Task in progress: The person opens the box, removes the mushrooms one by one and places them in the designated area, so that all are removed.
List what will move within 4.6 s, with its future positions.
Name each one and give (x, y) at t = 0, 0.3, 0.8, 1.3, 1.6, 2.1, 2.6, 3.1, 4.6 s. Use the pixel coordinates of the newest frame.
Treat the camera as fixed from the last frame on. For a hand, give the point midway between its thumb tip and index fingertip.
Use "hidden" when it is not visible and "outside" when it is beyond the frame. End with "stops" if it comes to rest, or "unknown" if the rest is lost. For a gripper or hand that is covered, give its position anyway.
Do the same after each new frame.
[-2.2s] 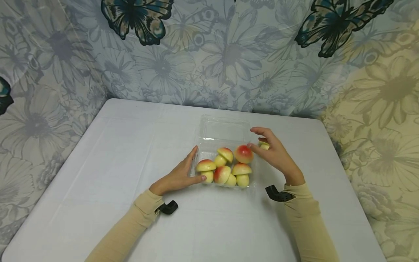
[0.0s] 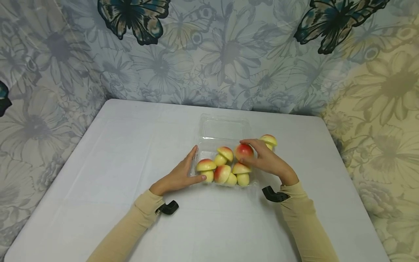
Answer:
red-capped yellow toy mushroom: (244, 153) (244, 153) (245, 153) (246, 151) (246, 149) (247, 148) (248, 146) (249, 145) (259, 139)
right hand: (247, 151) (247, 152) (247, 151) (248, 150) (249, 147) (249, 146) (251, 144) (251, 143) (262, 135)

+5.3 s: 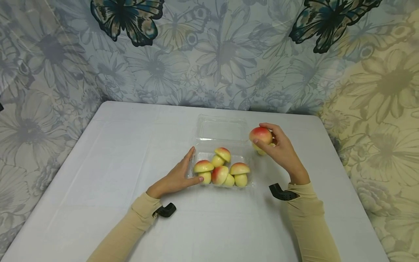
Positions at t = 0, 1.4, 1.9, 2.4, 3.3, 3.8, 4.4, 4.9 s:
red-capped yellow toy mushroom: (261, 138) (266, 137) (269, 137) (273, 136) (279, 134) (286, 132) stops
right hand: (264, 132) (269, 131) (273, 130) (277, 128) (283, 127) (290, 124) (292, 125) (292, 127)

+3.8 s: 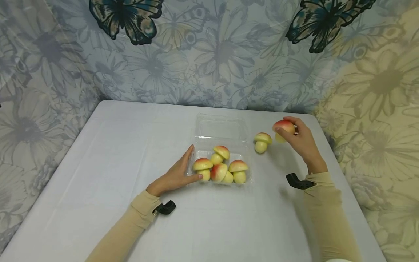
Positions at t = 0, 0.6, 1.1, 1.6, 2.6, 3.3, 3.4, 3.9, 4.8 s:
red-capped yellow toy mushroom: (283, 130) (286, 130) (285, 132) (282, 135) (282, 140) (281, 141) stops
right hand: (287, 122) (289, 124) (289, 125) (287, 127) (285, 132) (285, 134) (285, 134) (284, 134) (293, 125)

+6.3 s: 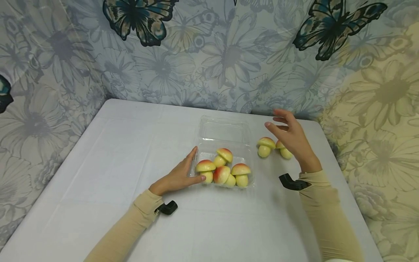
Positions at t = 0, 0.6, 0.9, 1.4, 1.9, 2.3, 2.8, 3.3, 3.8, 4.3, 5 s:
right hand: (277, 116) (262, 119) (259, 119) (250, 123) (243, 128) (240, 131) (235, 136) (232, 141) (229, 145) (228, 149) (225, 151)

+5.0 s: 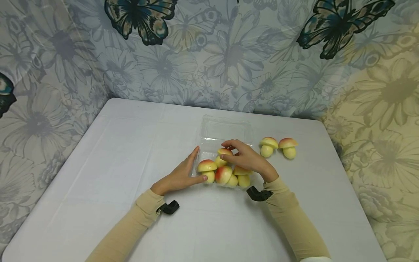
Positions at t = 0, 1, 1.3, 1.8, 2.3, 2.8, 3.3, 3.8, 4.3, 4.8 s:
right hand: (227, 151) (219, 156) (219, 156) (216, 157) (218, 156) (219, 155) (222, 152) (224, 150) (226, 148) (229, 146)

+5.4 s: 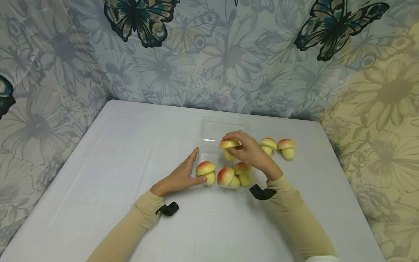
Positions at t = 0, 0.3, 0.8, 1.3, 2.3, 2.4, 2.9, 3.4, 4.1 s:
red-capped yellow toy mushroom: (229, 148) (231, 149) (235, 149) (241, 149) (252, 144) (253, 144) (260, 141) (267, 139) (274, 137)
right hand: (231, 145) (233, 146) (237, 146) (243, 144) (255, 140) (256, 139) (263, 137) (270, 135) (277, 132)

